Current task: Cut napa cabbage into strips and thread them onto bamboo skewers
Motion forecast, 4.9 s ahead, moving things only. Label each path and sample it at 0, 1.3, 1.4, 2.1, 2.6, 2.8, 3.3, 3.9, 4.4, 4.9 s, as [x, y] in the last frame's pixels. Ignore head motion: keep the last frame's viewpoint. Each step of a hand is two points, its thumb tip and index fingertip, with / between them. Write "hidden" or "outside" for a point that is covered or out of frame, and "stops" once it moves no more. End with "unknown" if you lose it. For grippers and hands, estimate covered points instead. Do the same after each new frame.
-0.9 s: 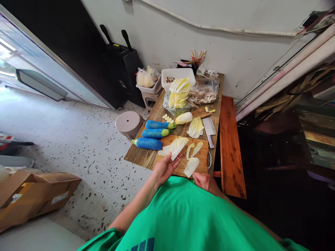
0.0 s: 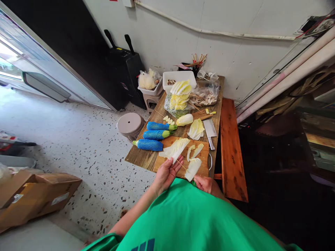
thin bamboo skewer: [185, 168] [184, 171] [184, 172] [184, 170] [193, 169] [197, 168] [200, 167] [197, 168] [195, 170] [194, 171]
short white cabbage strip: [193, 169] [193, 173] [194, 173] [192, 170] [195, 164] [197, 161] [198, 161] [195, 163] [192, 164] [193, 164]
broad pale cabbage leaf strip: [178, 149] [176, 152] [177, 153] [180, 154] [183, 157] [191, 156] [193, 154] [190, 156] [187, 158] [187, 159]
narrow yellow-tipped cabbage strip: [167, 151] [167, 151] [167, 151] [167, 151] [167, 151] [167, 151] [181, 142] [174, 144] [171, 148] [172, 145]
left hand: [173, 159]/[176, 155] [173, 164]/[175, 160] [174, 164]/[177, 161] [175, 162]/[179, 161] [180, 163]/[182, 163] [171, 157]/[172, 156] [176, 152]/[172, 149] [171, 152]/[170, 149] [167, 150]/[165, 146] [167, 152]/[168, 152]

